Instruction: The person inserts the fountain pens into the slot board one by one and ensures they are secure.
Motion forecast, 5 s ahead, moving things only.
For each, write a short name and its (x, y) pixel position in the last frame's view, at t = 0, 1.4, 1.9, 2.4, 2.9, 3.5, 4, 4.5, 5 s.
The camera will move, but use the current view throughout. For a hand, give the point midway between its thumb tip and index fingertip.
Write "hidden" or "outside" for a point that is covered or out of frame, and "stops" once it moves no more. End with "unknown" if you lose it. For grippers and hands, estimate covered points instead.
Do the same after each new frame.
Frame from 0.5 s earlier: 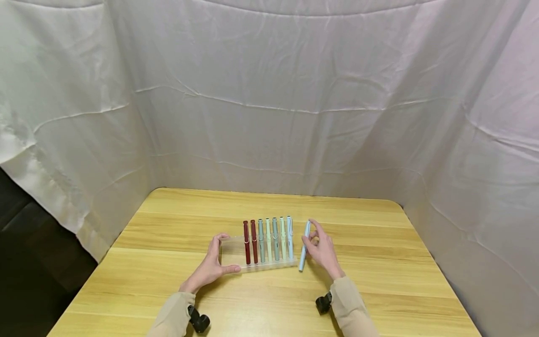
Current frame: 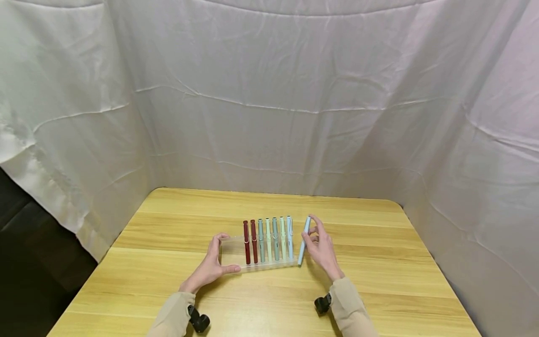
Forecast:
light blue fountain pen: (304, 241) (282, 236) (265, 238) (254, 240) (248, 243) (244, 244) (242, 246) stops
right hand: (307, 224) (285, 221) (268, 224) (255, 226) (249, 229) (244, 231) (241, 234) stops

